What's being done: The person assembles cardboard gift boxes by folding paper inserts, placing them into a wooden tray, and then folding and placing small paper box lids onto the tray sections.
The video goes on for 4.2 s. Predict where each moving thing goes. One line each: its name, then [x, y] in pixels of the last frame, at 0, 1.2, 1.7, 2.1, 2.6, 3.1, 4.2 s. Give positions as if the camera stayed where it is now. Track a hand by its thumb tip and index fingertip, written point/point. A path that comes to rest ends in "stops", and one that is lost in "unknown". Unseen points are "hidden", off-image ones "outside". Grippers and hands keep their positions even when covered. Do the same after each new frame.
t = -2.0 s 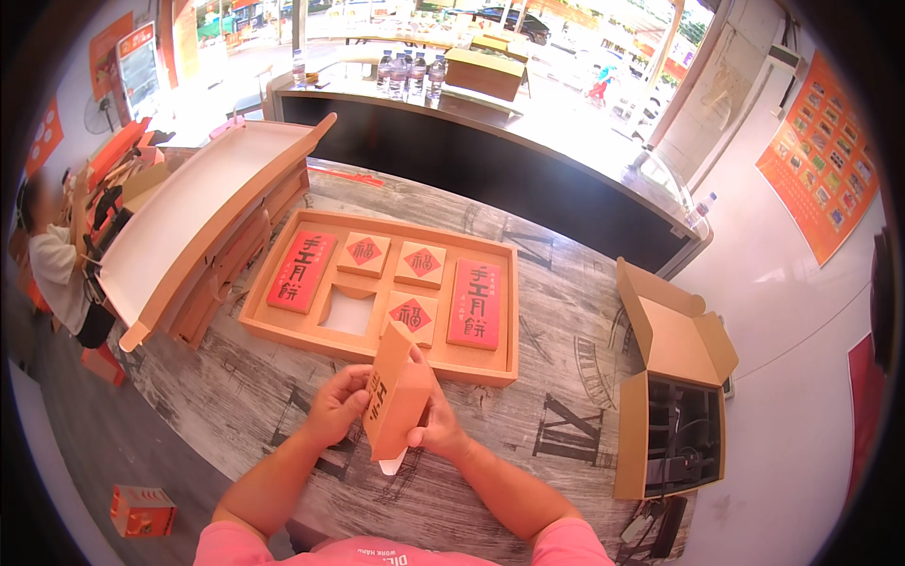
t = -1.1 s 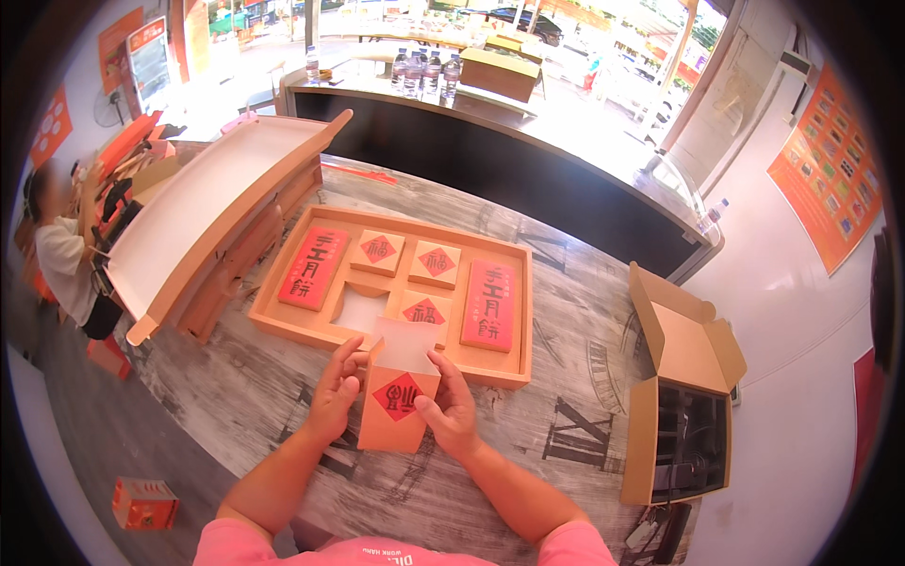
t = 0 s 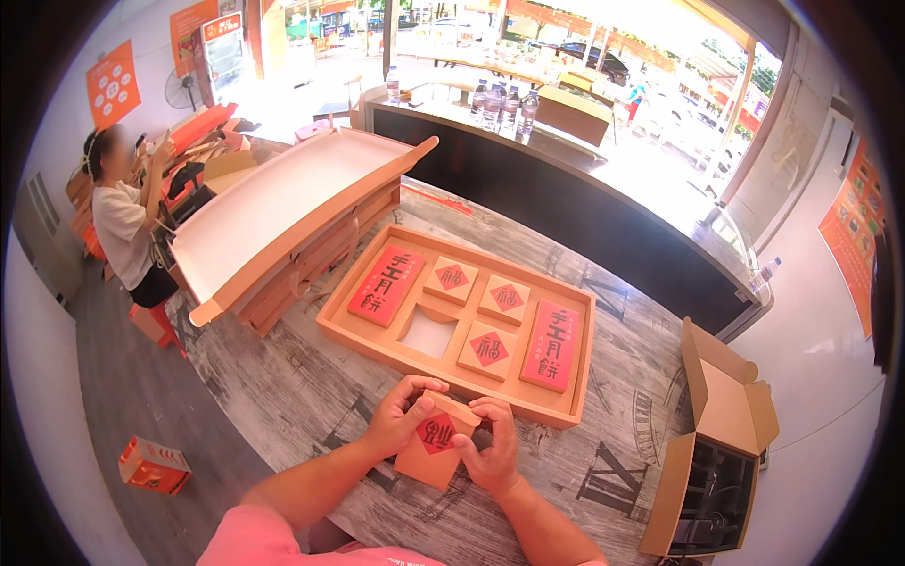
left hand: [432, 402]/[438, 388] [437, 412]/[443, 402] [437, 416]/[439, 405] [430, 402]/[438, 401] [432, 406]/[442, 402] [434, 411]/[443, 408] [445, 434]/[439, 420]
right hand: [458, 432]/[476, 410] [463, 430]/[469, 423] [461, 433]/[465, 425] [451, 437]/[465, 411] [463, 431]/[474, 405] [464, 430]/[471, 409] [454, 435]/[465, 413]

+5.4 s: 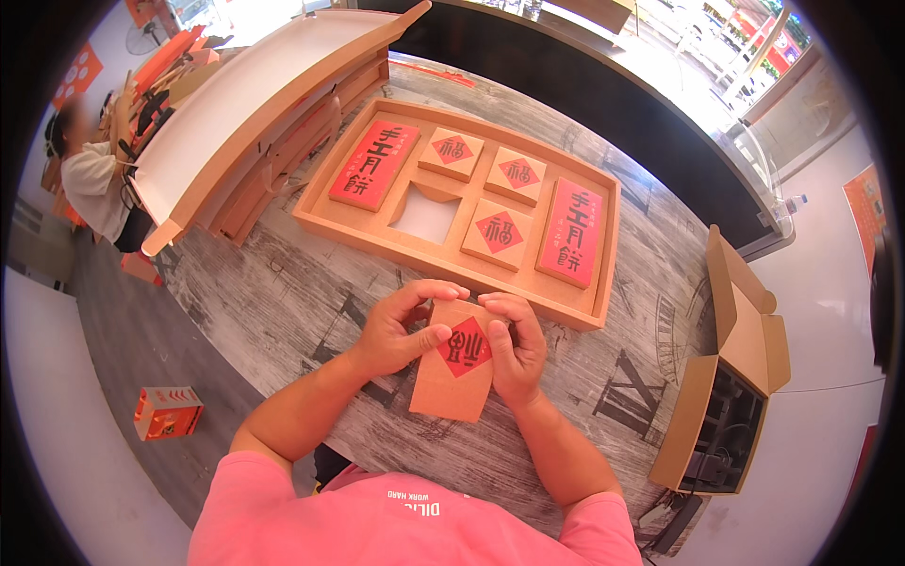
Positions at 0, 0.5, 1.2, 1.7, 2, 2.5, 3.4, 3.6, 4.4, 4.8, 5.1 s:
small kraft box with red diamond label: [457, 359] [454, 364] [471, 360] [464, 294] [457, 311] [451, 327] [453, 319] [455, 319] [448, 313] [407, 291] [420, 316]
left hand: [446, 332]/[452, 295] [446, 329]/[456, 305] [433, 339]/[459, 306] [434, 326]/[427, 262] [433, 319]/[428, 266] [433, 309]/[439, 294] [436, 312]/[441, 296] [436, 314]/[436, 307] [461, 356]/[452, 299] [356, 265]/[421, 253] [382, 276]/[443, 273]
right hand: [493, 322]/[488, 307] [495, 321]/[486, 312] [509, 306]/[491, 308] [514, 324]/[503, 282] [482, 332]/[495, 295] [478, 331]/[496, 305] [481, 324]/[487, 317] [478, 325]/[485, 320] [460, 341]/[471, 314] [438, 366]/[477, 283] [437, 370]/[475, 281]

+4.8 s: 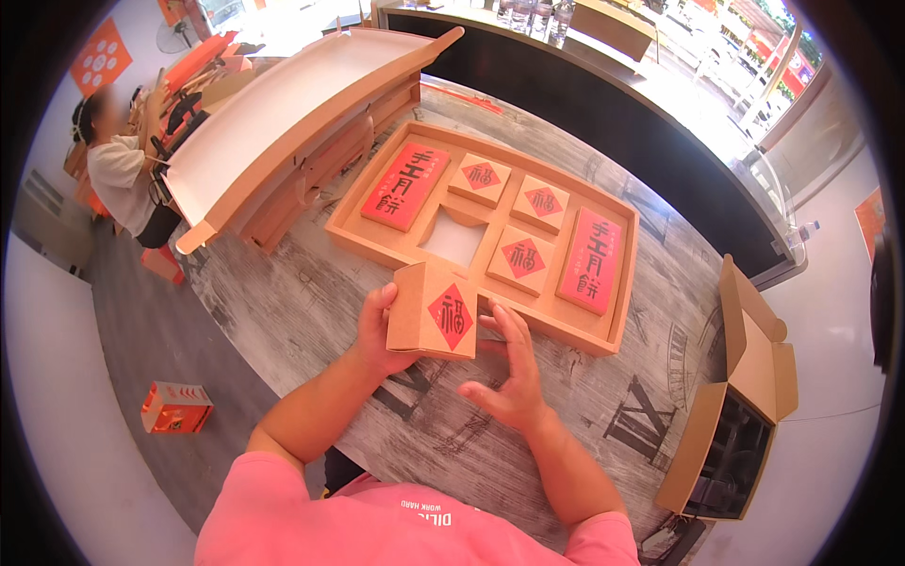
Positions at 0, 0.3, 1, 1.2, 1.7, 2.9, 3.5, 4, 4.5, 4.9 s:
small kraft box with red diamond label: [433, 311] [443, 336] [469, 336] [469, 339] [450, 285] [451, 234] stops
left hand: [386, 284]/[447, 276] [410, 295]/[467, 297] [455, 380]/[463, 324] [455, 374]/[466, 333] [428, 318]/[434, 279] [433, 256]/[452, 225] [432, 303]/[426, 294] [385, 285]/[388, 264] [254, 211]/[256, 165] [307, 227]/[316, 168]
right hand: [458, 384]/[499, 307] [457, 389]/[498, 306] [480, 373]/[517, 310] [478, 372]/[511, 311] [476, 362]/[508, 310] [477, 353]/[488, 319] [480, 352]/[486, 334] [477, 352]/[480, 350] [475, 351]/[478, 343] [466, 354]/[466, 344]

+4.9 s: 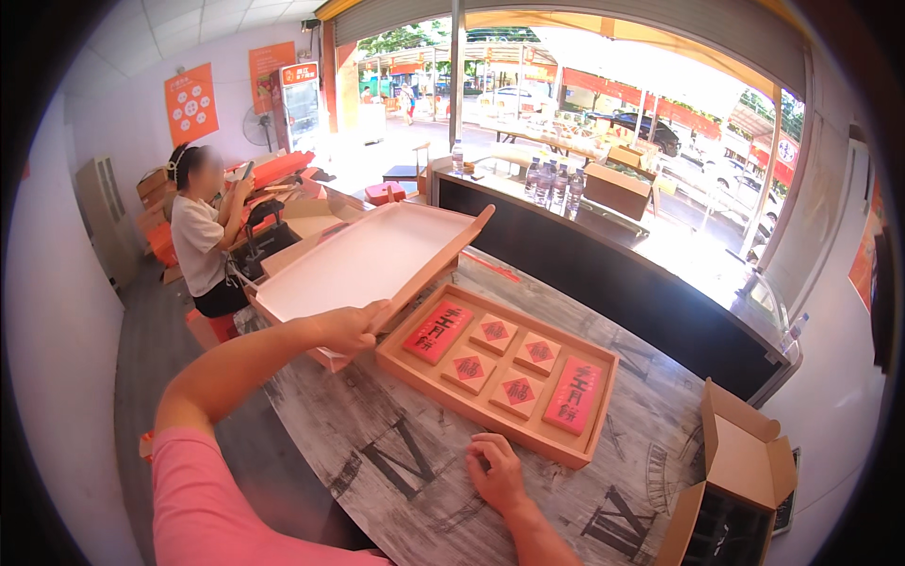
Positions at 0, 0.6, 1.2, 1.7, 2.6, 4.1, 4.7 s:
large cardboard lid with white interior: [371, 266] [480, 349] [479, 356] [495, 361] [505, 369] [477, 405] [480, 416]
left hand: [371, 341]/[384, 302] [503, 433]/[517, 397] [354, 340]/[365, 339] [374, 393]/[405, 375] [385, 419]/[397, 402] [316, 454]/[333, 430] [325, 460]/[341, 427]
right hand: [471, 457]/[472, 448] [542, 433]/[547, 419] [528, 429]/[530, 421] [539, 449]/[537, 432] [548, 486]/[550, 465] [548, 551]/[598, 515] outside/[582, 534]

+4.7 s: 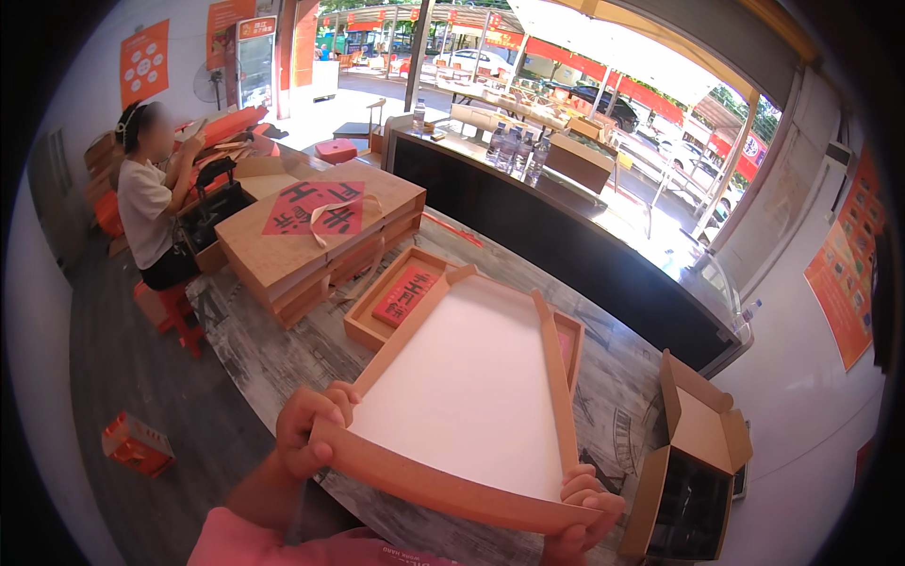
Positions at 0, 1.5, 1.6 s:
left hand: [326, 458]/[334, 417] [423, 510]/[390, 485] [423, 511]/[389, 485]
right hand: [574, 537]/[585, 499] [435, 514]/[437, 506] [433, 514]/[434, 506]

